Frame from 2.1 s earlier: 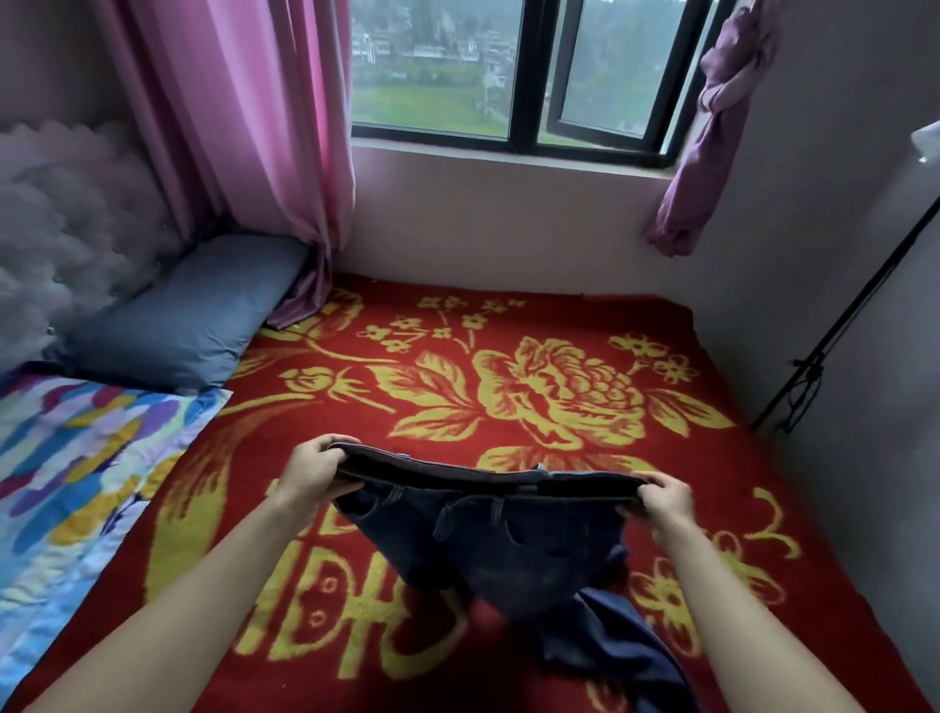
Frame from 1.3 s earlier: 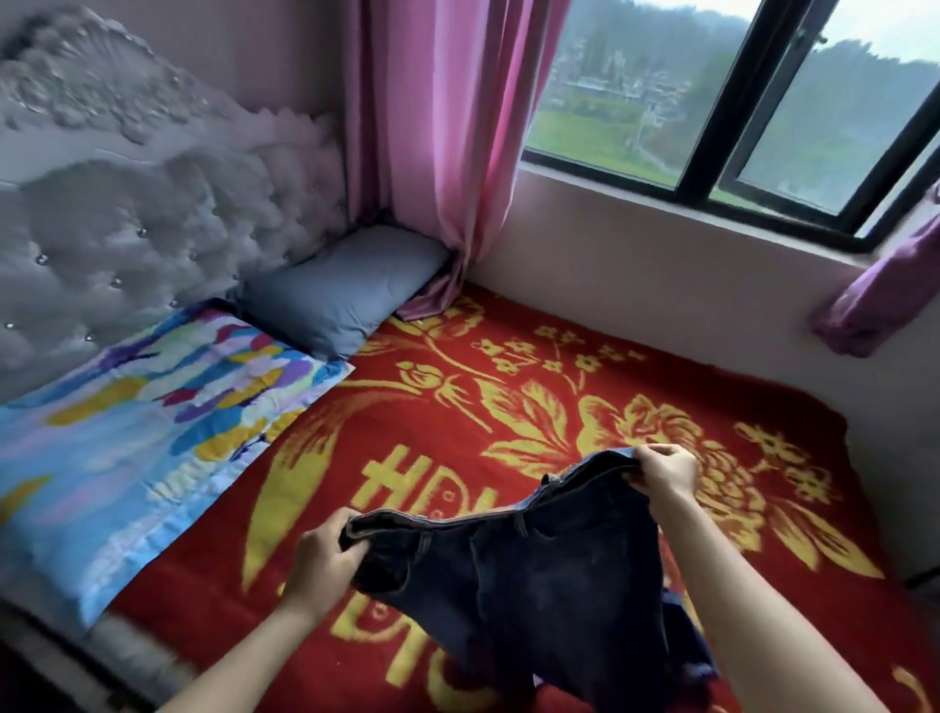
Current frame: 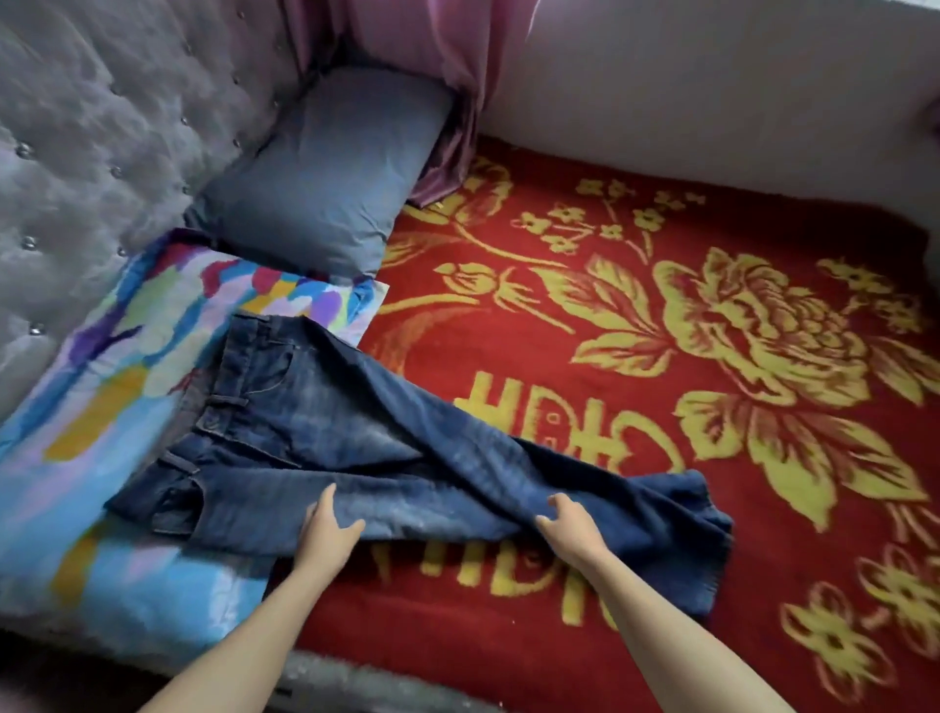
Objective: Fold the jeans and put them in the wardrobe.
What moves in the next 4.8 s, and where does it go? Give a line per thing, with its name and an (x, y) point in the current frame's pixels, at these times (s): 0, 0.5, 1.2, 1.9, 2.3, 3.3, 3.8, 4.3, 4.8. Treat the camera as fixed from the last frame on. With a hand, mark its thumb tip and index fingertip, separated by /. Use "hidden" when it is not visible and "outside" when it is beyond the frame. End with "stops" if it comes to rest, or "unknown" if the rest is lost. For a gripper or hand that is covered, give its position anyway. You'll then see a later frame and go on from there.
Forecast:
blue jeans: (419, 463) (419, 463) (489, 473) (413, 437) (412, 447) (398, 463) (417, 494) (406, 469) (406, 469)
left hand: (360, 524)/(328, 489) (483, 523)/(460, 497) (496, 426)/(498, 428) (496, 521)/(498, 479) (518, 516)/(524, 497) (462, 646)/(472, 559) (503, 655)/(516, 593) (493, 565)/(491, 515) (530, 477)/(524, 460)
right hand: (539, 515)/(549, 502) (663, 579)/(678, 565) (738, 501)/(749, 503) (683, 533)/(708, 510) (724, 560)/(742, 534) (713, 569)/(719, 573) (818, 618)/(830, 622) (664, 500)/(671, 482) (680, 443)/(695, 433)

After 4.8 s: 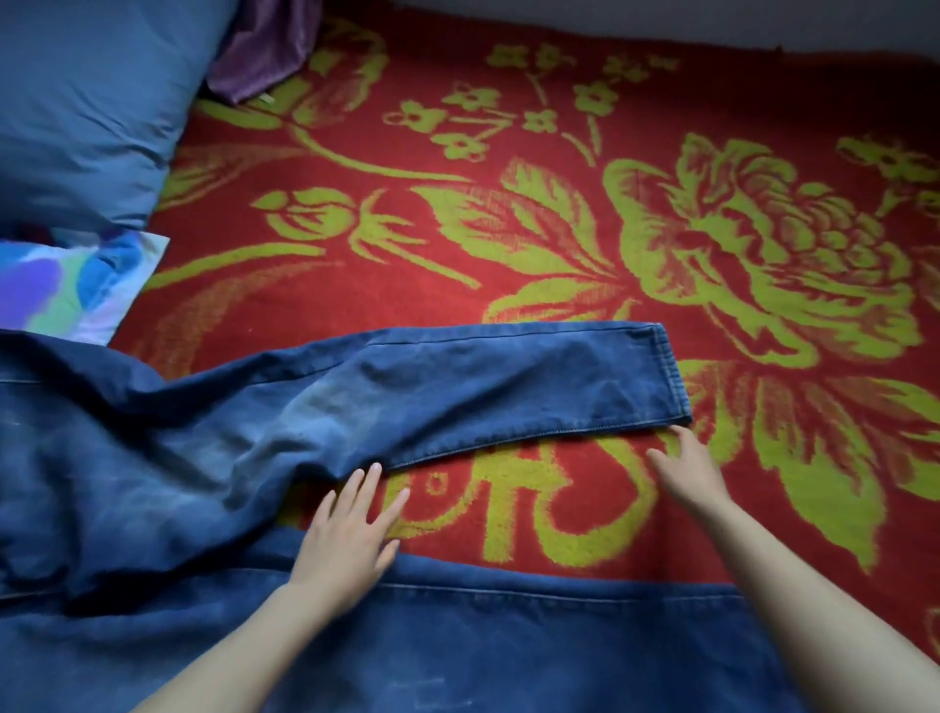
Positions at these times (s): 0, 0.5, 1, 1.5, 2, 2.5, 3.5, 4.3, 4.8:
blue jeans: (257, 500) (274, 458) (341, 494) (327, 526) (327, 526) (327, 526) (337, 560) (353, 592) (320, 598)
left hand: (396, 543)/(395, 505) (409, 514)/(390, 472) (483, 574)/(475, 546) (243, 526)/(240, 499) outside outside outside outside outside
right hand: (643, 451)/(667, 428) (669, 416)/(677, 414) (787, 480)/(812, 494) (549, 461)/(560, 430) (305, 434)/(317, 388) (281, 422)/(302, 349) (347, 561)/(349, 557) outside outside

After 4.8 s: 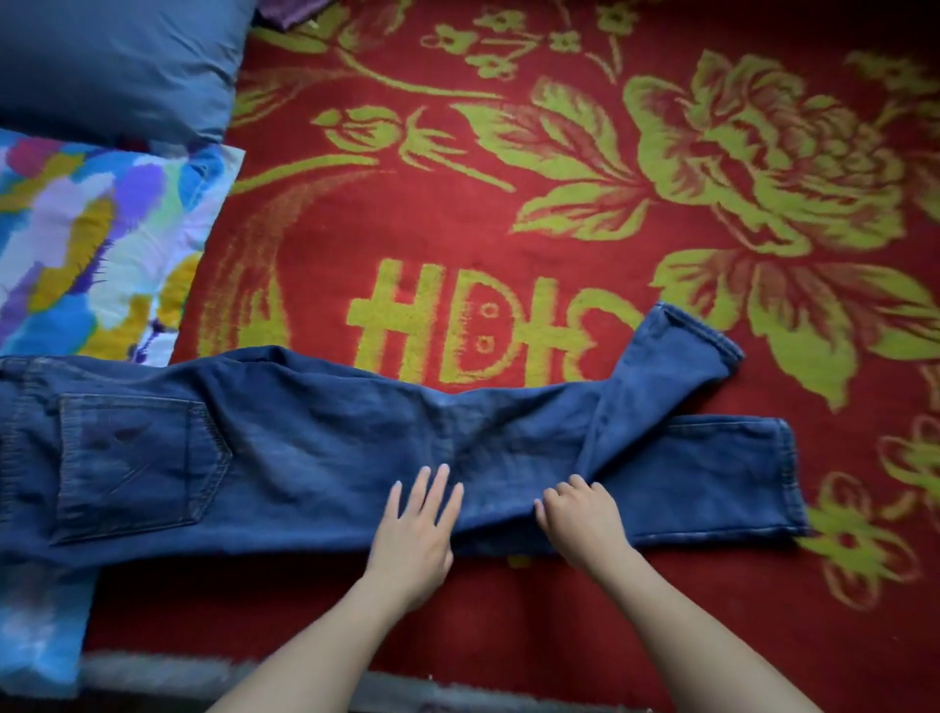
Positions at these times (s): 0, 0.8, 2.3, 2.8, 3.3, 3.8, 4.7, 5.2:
blue jeans: (389, 456) (436, 464) (452, 468) (474, 464) (416, 470) (426, 463) (404, 465) (263, 462)
left hand: (432, 588)/(445, 509) (493, 595)/(516, 550) (533, 571)/(532, 536) (524, 478)/(524, 480) (530, 502)/(504, 462) (492, 463)/(462, 413) (524, 559)/(512, 489) unknown
right hand: (544, 520)/(566, 536) (640, 428)/(685, 395) (797, 513)/(805, 519) (754, 450)/(783, 445) (579, 554)/(557, 513) (581, 498)/(575, 465) (630, 481)/(630, 476) (354, 463)/(362, 441)

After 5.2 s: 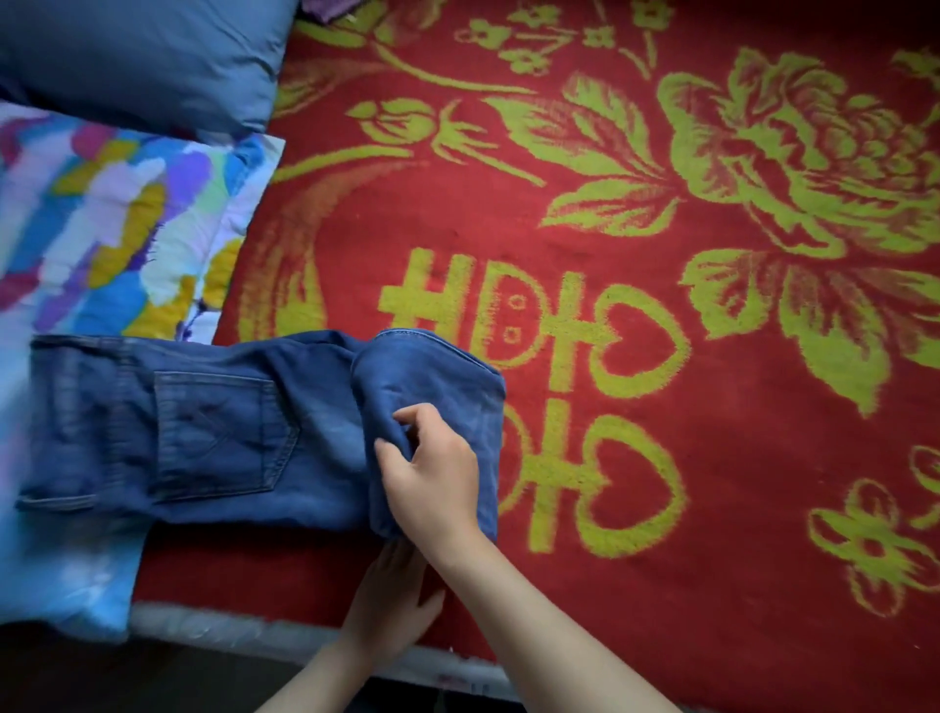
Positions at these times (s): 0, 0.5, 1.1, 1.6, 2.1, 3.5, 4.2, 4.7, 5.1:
blue jeans: (294, 434) (252, 438) (278, 438) (143, 381) (168, 406) (159, 543) hidden hidden hidden
right hand: (379, 436)/(386, 417) (301, 447)/(324, 432) (428, 455)/(437, 448) (38, 472)/(54, 411) (221, 569)/(195, 482) (261, 544)/(193, 511) unknown

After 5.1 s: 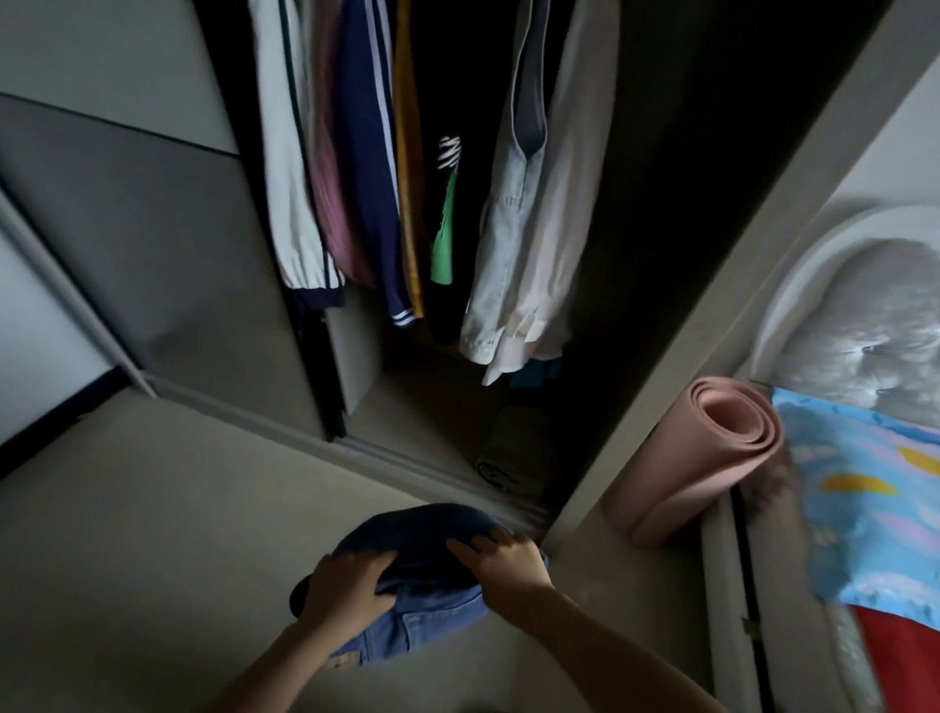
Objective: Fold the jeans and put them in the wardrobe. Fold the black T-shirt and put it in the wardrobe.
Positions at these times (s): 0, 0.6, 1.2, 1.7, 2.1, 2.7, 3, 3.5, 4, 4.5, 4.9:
blue jeans: (419, 576) (450, 481) (493, 439) (528, 446) (528, 446) hidden hidden hidden hidden hidden hidden
left hand: (397, 580)/(401, 548) (421, 520)/(432, 487) (459, 464)/(473, 439) (484, 486)/(498, 461) (486, 467)/(495, 447) (526, 457)/(538, 443) (576, 430)/(592, 419) (643, 486)/(665, 486) outside unknown
right hand: (489, 648)/(456, 585) (495, 537)/(476, 493) (512, 456)/(511, 441) (530, 497)/(538, 468) (525, 488)/(532, 464) (591, 508)/(595, 488) (690, 550)/(706, 525) outside unknown

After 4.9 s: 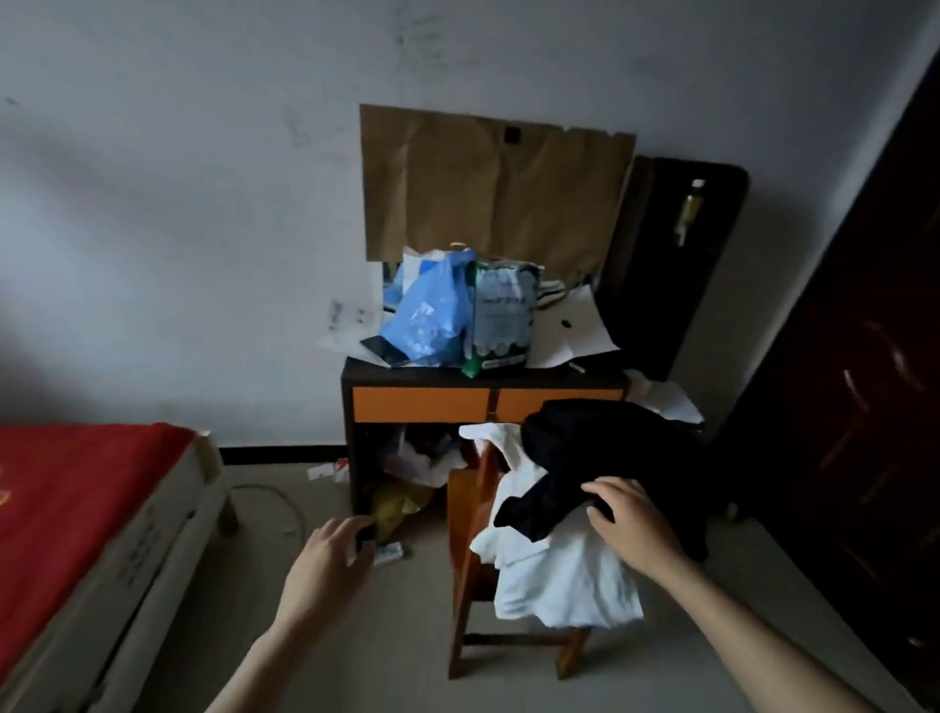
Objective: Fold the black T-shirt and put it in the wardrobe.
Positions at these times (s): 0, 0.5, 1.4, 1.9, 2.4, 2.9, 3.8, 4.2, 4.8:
black T-shirt: (617, 463) (617, 463) (627, 446) (358, 507) outside outside hidden hidden hidden
left hand: (370, 543)/(368, 523) (577, 474)/(548, 425) (559, 401)/(567, 384) (248, 482)/(278, 454) unknown
right hand: (586, 500)/(577, 476) (618, 461)/(621, 404) (625, 388)/(614, 376) (342, 441)/(324, 426) outside outside unknown

